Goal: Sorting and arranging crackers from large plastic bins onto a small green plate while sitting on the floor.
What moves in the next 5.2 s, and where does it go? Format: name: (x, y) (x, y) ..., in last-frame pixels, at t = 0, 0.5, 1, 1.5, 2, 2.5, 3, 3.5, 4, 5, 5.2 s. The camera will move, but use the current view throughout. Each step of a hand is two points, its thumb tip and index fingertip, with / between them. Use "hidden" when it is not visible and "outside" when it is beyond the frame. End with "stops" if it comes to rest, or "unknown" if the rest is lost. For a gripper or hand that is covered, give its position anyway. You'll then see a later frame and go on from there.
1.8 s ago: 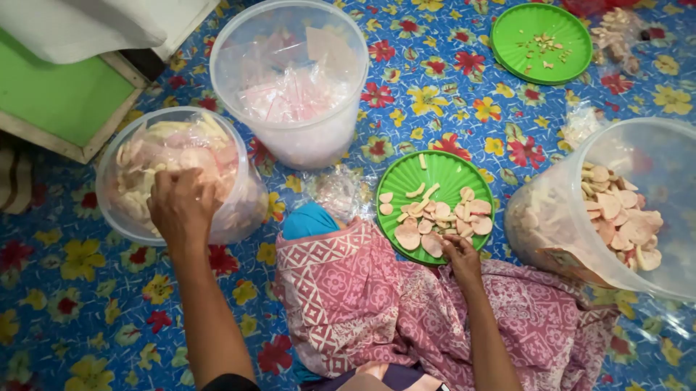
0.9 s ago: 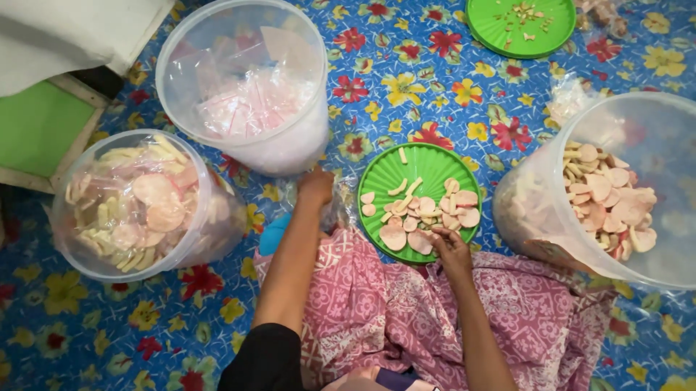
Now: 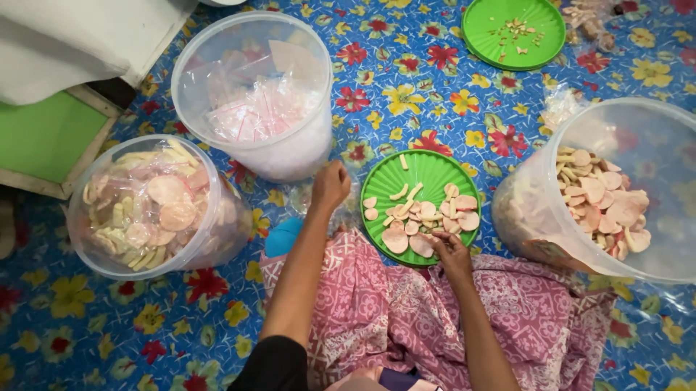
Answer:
small clear plastic cracker bag: (339, 195) (422, 223) (430, 224) (429, 224) (424, 220) (431, 232) stops
left hand: (346, 177)/(343, 178) (419, 219)/(413, 212) (423, 215)/(417, 212) (421, 216)/(419, 210) (406, 210)/(402, 195) (432, 241)/(428, 236) (430, 238)/(425, 235) (433, 236)/(426, 235) (423, 223)/(430, 209) (432, 244)/(436, 225) (430, 243)/(432, 231)
right hand: (435, 237)/(436, 230) (451, 236)/(439, 230) (450, 234)/(447, 234) (444, 233)/(444, 232) (444, 235)/(443, 233) (431, 240)/(431, 238) (430, 241)/(432, 240) (439, 237)/(437, 237) (436, 239)/(440, 232) (434, 246)/(435, 241) (432, 244)/(431, 235)

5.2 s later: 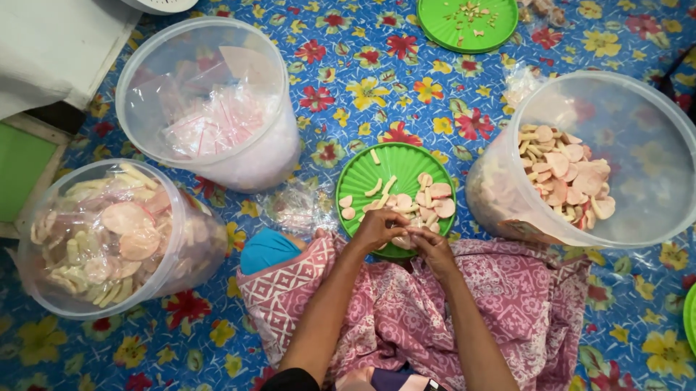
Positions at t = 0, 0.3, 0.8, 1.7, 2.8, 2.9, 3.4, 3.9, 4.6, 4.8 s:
small clear plastic cracker bag: (410, 226) (407, 224) (403, 211) (403, 214) (399, 208) (398, 208) (408, 215) (414, 225) stops
left hand: (408, 235)/(409, 222) (403, 221)/(402, 214) (400, 213)/(399, 206) (393, 211)/(392, 206) (391, 203)/(390, 199) (391, 203)/(391, 198) (397, 211)/(397, 206) (405, 226)/(405, 220) (406, 231)/(412, 211) (409, 233)/(415, 214)
right hand: (411, 235)/(409, 226) (421, 227)/(421, 216) (438, 201)/(441, 192) (432, 227)/(433, 219) (410, 206)/(407, 192) (410, 208)/(406, 195) (424, 213)/(426, 207) (427, 226)/(431, 222) (423, 227)/(427, 221) (421, 227)/(424, 220)

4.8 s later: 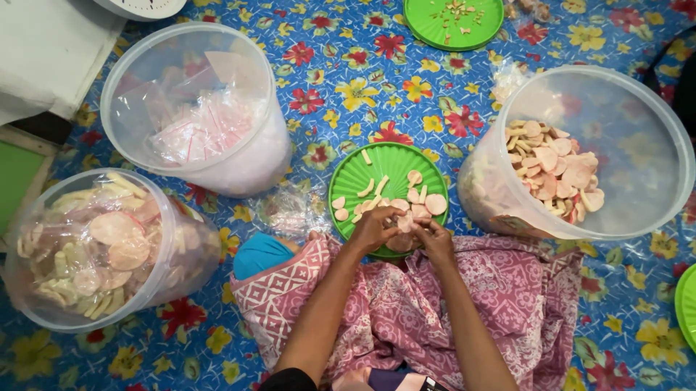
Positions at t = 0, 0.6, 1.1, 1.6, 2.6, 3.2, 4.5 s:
small clear plastic cracker bag: (406, 225) (406, 225) (408, 224) (372, 197) (377, 196) (403, 216) (403, 219)
left hand: (401, 232)/(406, 212) (400, 229)/(406, 214) (403, 229)/(408, 217) (371, 200)/(367, 187) (378, 199)/(372, 187) (397, 220)/(397, 205) (406, 229)/(405, 195)
right hand: (413, 225)/(415, 218) (414, 226)/(418, 219) (411, 229)/(415, 224) (422, 218)/(424, 212) (400, 213)/(400, 200) (427, 224)/(432, 216) (419, 224)/(424, 215)

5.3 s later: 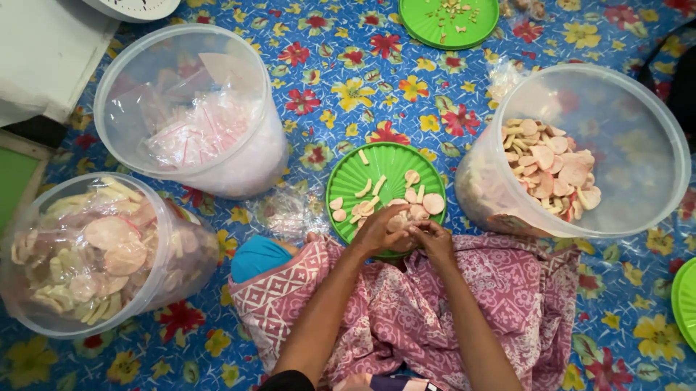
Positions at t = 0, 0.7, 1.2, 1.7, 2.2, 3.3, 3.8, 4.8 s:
small clear plastic cracker bag: (401, 224) (401, 221) (402, 218) (399, 221) (392, 214) (371, 203) (397, 222) (401, 224)
left hand: (406, 234)/(411, 204) (404, 236)/(394, 187) (405, 228)/(391, 187) (400, 224)/(391, 191) (400, 220)/(396, 193) (379, 201)/(372, 178) (393, 222)/(396, 200) (396, 229)/(404, 206)
right hand: (410, 227)/(414, 222) (418, 224)/(421, 221) (415, 225)/(422, 217) (416, 224)/(416, 219) (406, 209)/(405, 204) (399, 224)/(398, 216) (416, 226)/(418, 220) (417, 225)/(418, 219)

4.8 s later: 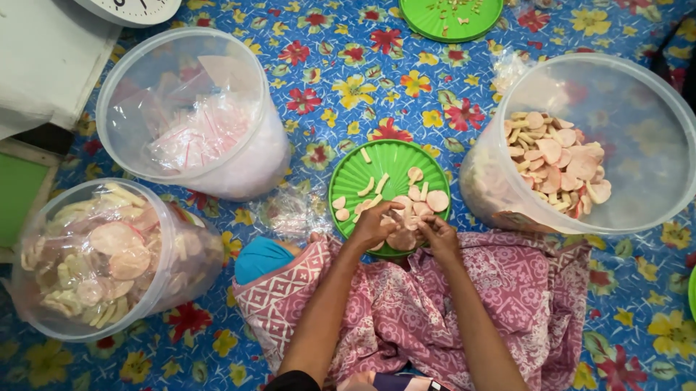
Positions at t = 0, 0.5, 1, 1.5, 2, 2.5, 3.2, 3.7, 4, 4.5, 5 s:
small clear plastic cracker bag: (403, 223) (405, 227) (405, 231) (403, 234) (402, 235) (402, 236) (404, 235) (153, 238) (78, 264) (94, 263) (91, 273)
left hand: (399, 228)/(406, 205) (402, 232)/(408, 210) (405, 226)/(405, 217) (401, 223)/(403, 219) (400, 221)/(401, 218) (403, 225)/(403, 221) (395, 227)/(392, 226) (103, 248)/(103, 233) (66, 260)/(8, 256) (116, 254)/(43, 256) (231, 228)/(231, 212)
right hand: (420, 223)/(421, 217) (415, 224)/(416, 218) (408, 231)/(413, 217) (407, 235)/(410, 224) (406, 228)/(408, 223) (406, 231)/(412, 223) (409, 232)/(414, 221) (419, 228)/(421, 219) stops

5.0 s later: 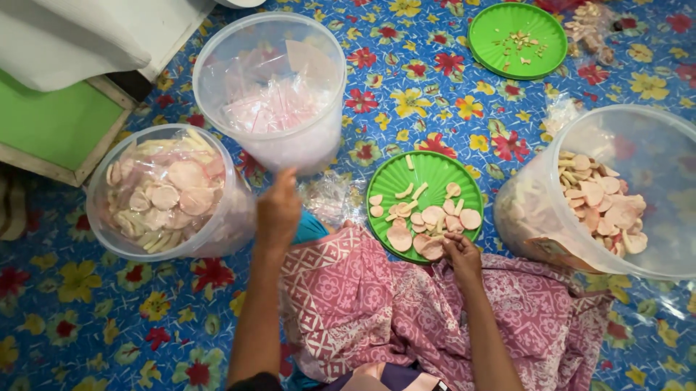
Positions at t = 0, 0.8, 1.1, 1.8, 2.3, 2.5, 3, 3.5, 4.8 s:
small empty clear plastic bag: hidden hidden hidden hidden (343, 193) (343, 191) (351, 179) (426, 240) (434, 230)
left hand: (292, 187)/(296, 172) (332, 174)/(334, 172) (332, 171)/(335, 170) (317, 188)/(310, 174) (349, 188)/(345, 182) (351, 187)/(345, 180) (354, 157)/(355, 152) (428, 249)/(431, 231) (416, 227)/(424, 216)

